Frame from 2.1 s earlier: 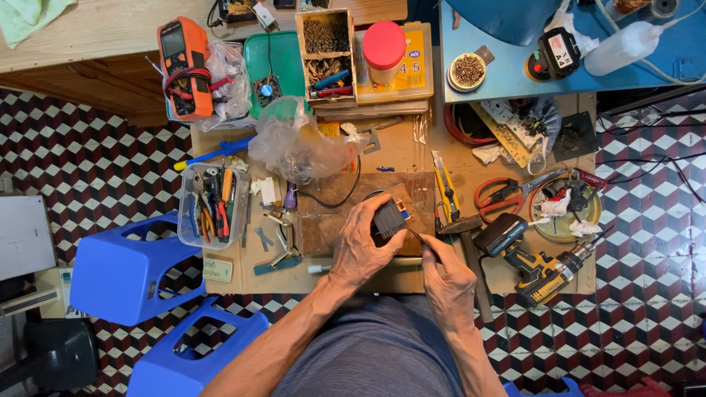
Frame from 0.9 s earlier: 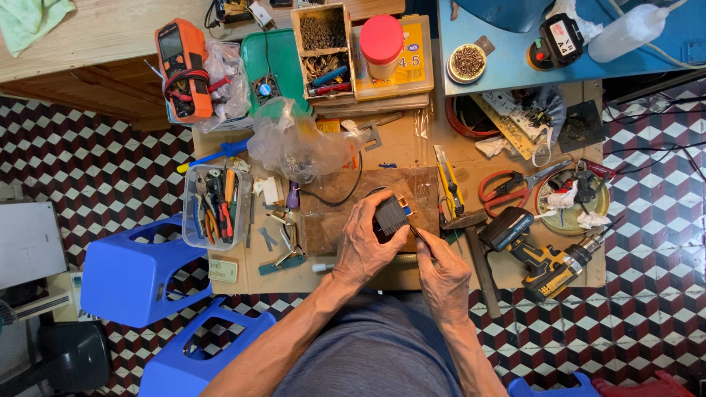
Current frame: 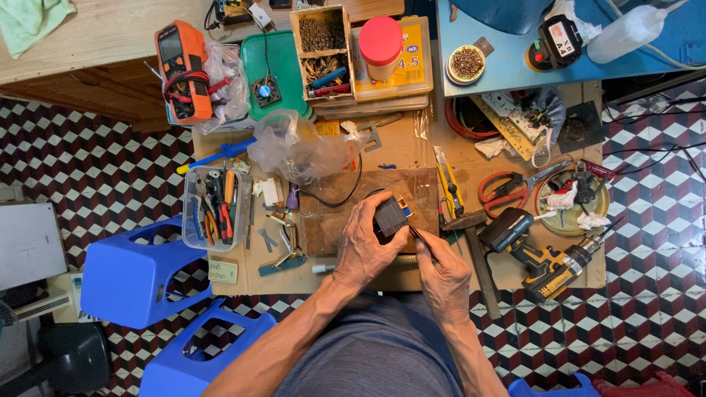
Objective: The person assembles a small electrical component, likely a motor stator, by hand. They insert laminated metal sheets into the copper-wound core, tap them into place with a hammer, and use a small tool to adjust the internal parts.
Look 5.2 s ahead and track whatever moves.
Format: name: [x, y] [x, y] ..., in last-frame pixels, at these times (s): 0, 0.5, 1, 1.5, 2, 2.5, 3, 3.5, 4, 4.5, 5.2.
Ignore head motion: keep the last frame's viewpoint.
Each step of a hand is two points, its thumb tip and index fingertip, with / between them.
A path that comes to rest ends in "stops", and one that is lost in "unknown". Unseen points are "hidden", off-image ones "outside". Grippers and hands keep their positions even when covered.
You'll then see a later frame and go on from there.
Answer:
E-shaped metal lamination sheet: [417, 234] [428, 229] [421, 220] [422, 218] [436, 216] [446, 212] [449, 213] [464, 215] [439, 205] [436, 211] [429, 226]
left hand: [405, 231]/[386, 194] [406, 231]/[387, 194] [405, 231]/[386, 192] [405, 231]/[385, 192] [403, 236]/[388, 193] [391, 235]/[404, 197] [418, 224]/[383, 193] [413, 227]/[396, 192] [409, 232]/[358, 196] [407, 221]/[364, 205] [407, 234]/[369, 202]
right hand: [418, 245]/[417, 229] [432, 240]/[440, 214] [422, 229]/[425, 217] [418, 228]/[421, 219] [432, 229]/[434, 219] [447, 227]/[449, 215] [458, 222]/[461, 208] [469, 228]/[472, 218] [445, 211]/[442, 201] [442, 215]/[441, 210] [432, 232]/[433, 220]

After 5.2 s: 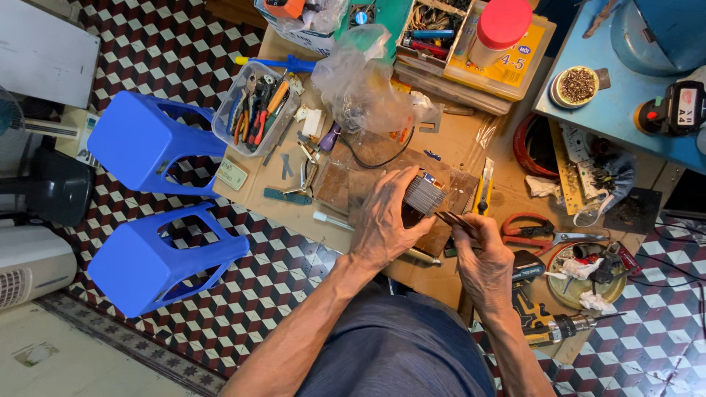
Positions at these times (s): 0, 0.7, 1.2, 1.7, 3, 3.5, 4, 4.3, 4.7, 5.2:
E-shaped metal lamination sheet: [456, 223] [448, 219] [453, 219] [471, 218] hidden hidden hidden hidden hidden hidden
thin white flexible strip: hidden hidden hidden hidden [526, 232] [498, 255] [491, 240] [469, 268] [477, 267] [479, 275]
left hand: [432, 218]/[415, 166] [430, 219]/[415, 172] [432, 221]/[413, 170] [349, 163]/[353, 157] [402, 212]/[474, 186] [410, 198]/[450, 189] [423, 215]/[445, 174] [431, 204]/[443, 175] [437, 201]/[441, 173] [439, 204]/[442, 174]
right hand: [456, 229]/[463, 219] [449, 226]/[449, 212] [455, 227]/[458, 214] [472, 220]/[478, 207] [533, 232]/[535, 235] [510, 270]/[511, 250] [455, 212]/[456, 201] [440, 210]/[449, 203] [446, 207]/[458, 203] [449, 211]/[460, 207]

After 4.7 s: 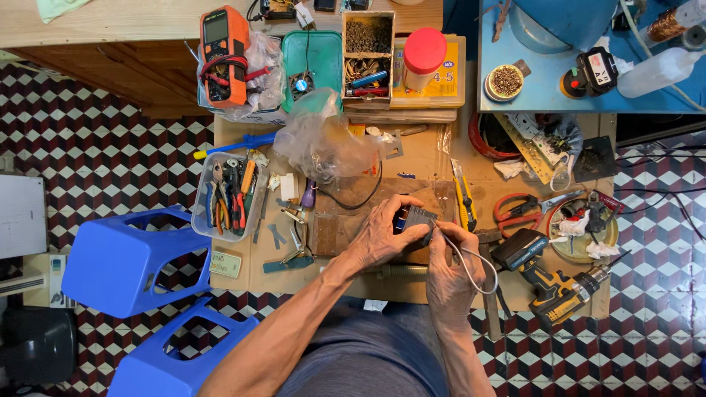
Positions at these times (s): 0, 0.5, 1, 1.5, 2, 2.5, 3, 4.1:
thin white flexible strip: [484, 276] [488, 282] [475, 283] [454, 298] [459, 292] [453, 287] [429, 287] [451, 295]
right hand: [436, 234]/[445, 227] [440, 236]/[447, 230] [435, 235]/[439, 226] [430, 240]/[433, 229] [430, 238]/[433, 226] [428, 235]/[430, 224] [423, 235]/[426, 221] [428, 241]/[431, 227]

